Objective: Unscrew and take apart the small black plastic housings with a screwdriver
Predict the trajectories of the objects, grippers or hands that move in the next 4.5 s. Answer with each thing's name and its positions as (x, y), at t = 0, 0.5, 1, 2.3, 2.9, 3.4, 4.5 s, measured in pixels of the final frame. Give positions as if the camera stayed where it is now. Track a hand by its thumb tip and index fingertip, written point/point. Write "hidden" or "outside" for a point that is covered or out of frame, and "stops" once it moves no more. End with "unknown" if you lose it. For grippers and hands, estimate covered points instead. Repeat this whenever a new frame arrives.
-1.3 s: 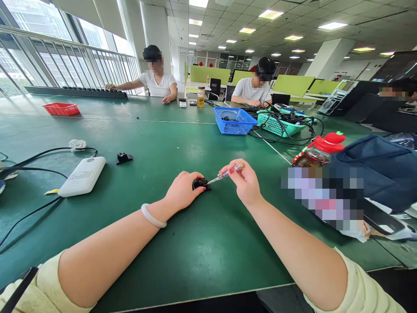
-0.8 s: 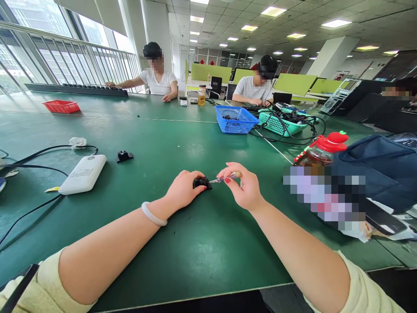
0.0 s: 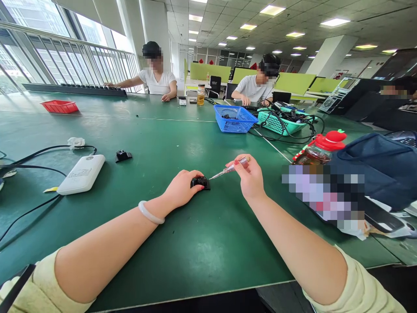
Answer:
small screwdriver: (229, 169) (227, 168) (226, 168) (235, 183) (222, 173) (223, 177) (227, 171)
right hand: (234, 159)/(236, 162) (232, 157)/(236, 162) (231, 157)/(234, 162) (231, 161)/(233, 166) (226, 165)/(226, 165) (224, 171)/(222, 170) (226, 169)/(225, 166)

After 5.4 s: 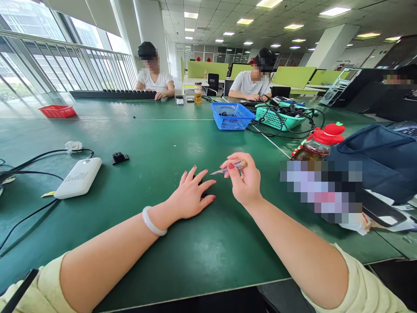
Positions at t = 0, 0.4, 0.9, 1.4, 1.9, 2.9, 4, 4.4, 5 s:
black plastic housing: (188, 178) (185, 177) (119, 160) (120, 167) (113, 165) (114, 165) (115, 165) stops
left hand: (214, 199)/(216, 184) (190, 178)/(191, 174) (130, 168)/(126, 162) (124, 167)/(124, 164) (105, 161)/(110, 156) (105, 159)/(110, 154) (110, 165)/(120, 159) (108, 166)/(119, 160) (113, 163)/(118, 158)

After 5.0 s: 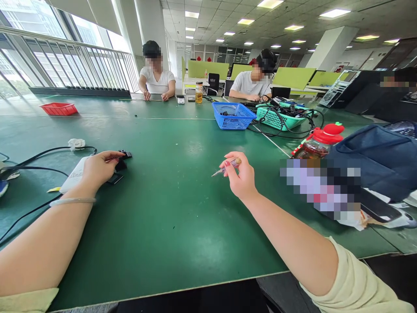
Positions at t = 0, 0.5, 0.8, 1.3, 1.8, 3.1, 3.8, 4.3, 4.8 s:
black plastic housing: (120, 165) (119, 165) (119, 167) (117, 166) (120, 158) (117, 164) (119, 167) (174, 182) (198, 186)
left hand: (117, 159)/(122, 156) (117, 161)/(122, 154) (114, 165)/(122, 159) (123, 180)/(112, 184) (123, 159)/(115, 157) (121, 162)/(113, 160) (125, 165)/(116, 159) (175, 185)/(183, 171) (202, 192)/(209, 176)

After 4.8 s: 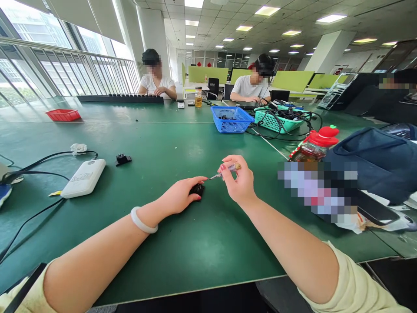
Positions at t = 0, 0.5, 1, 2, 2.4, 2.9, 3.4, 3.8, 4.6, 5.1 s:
small screwdriver: (225, 172) (223, 180) (216, 189) (219, 188) (213, 218) (221, 185) (223, 190) (217, 198) (205, 223) (221, 188)
left hand: (200, 195)/(207, 180) (203, 198)/(203, 179) (203, 195)/(203, 186) (203, 197)/(203, 189) (202, 195)/(203, 189) (204, 195)/(201, 187) stops
right hand: (221, 165)/(223, 163) (220, 171)/(218, 180) (207, 185)/(212, 196) (220, 177)/(219, 195) (193, 223)/(207, 217) (221, 174)/(217, 190) (219, 181)/(221, 197) (209, 193)/(216, 204) (189, 220)/(204, 219) (218, 178)/(218, 197)

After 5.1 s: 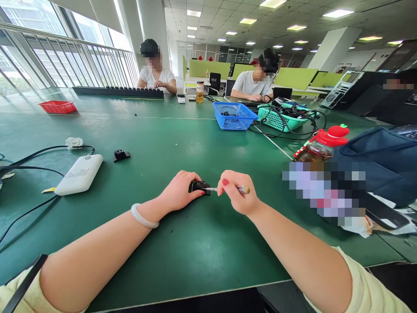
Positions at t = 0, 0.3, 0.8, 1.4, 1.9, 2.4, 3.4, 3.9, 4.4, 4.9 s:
small screwdriver: (227, 189) (224, 193) (209, 222) (220, 197) (226, 182) (225, 183) (238, 176) (236, 170) (230, 174) (235, 174)
small black insert with metal contacts: hidden hidden hidden hidden (222, 171) (222, 171) (222, 171) (222, 171) (213, 180) hidden
left hand: (204, 192)/(200, 186) (204, 191)/(200, 185) (200, 190)/(200, 185) (203, 192)/(200, 184) (203, 195)/(203, 185) (204, 193)/(204, 184) (190, 179)/(193, 173) (211, 195)/(212, 176) (201, 186)/(211, 177) (203, 187)/(208, 185)
right hand: (225, 178)/(223, 198) (218, 184)/(220, 202) (193, 217)/(208, 216) (210, 197)/(215, 205) (221, 168)/(219, 190) (221, 169)/(221, 192) (245, 159)/(232, 181) (233, 154)/(232, 175) (226, 158)/(227, 181) (236, 155)/(232, 180)

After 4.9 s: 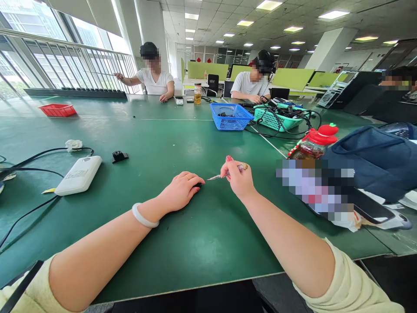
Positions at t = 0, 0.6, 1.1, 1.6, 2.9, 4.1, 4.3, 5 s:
small screwdriver: (227, 173) (226, 172) (225, 173) (224, 173) (224, 173) (222, 174) (220, 169) (214, 190)
black plastic housing: (196, 185) (124, 164) (121, 161) (115, 169) (115, 169) (160, 173) (189, 183) (192, 184)
flat black plastic cover: hidden hidden hidden (110, 182) (122, 177) hidden hidden hidden
left hand: (198, 186)/(204, 185) (132, 163)/(128, 159) (127, 163)/(124, 159) (113, 158)/(109, 158) (127, 172)/(115, 178) (161, 176)/(163, 166) (189, 189)/(196, 175) (195, 189)/(198, 180)
right hand: (227, 154)/(225, 179) (225, 156)/(224, 179) (223, 157)/(223, 180) (222, 158)/(222, 180) (221, 159)/(220, 181) (218, 160)/(218, 181) (217, 160)/(215, 176) (205, 186)/(210, 198)

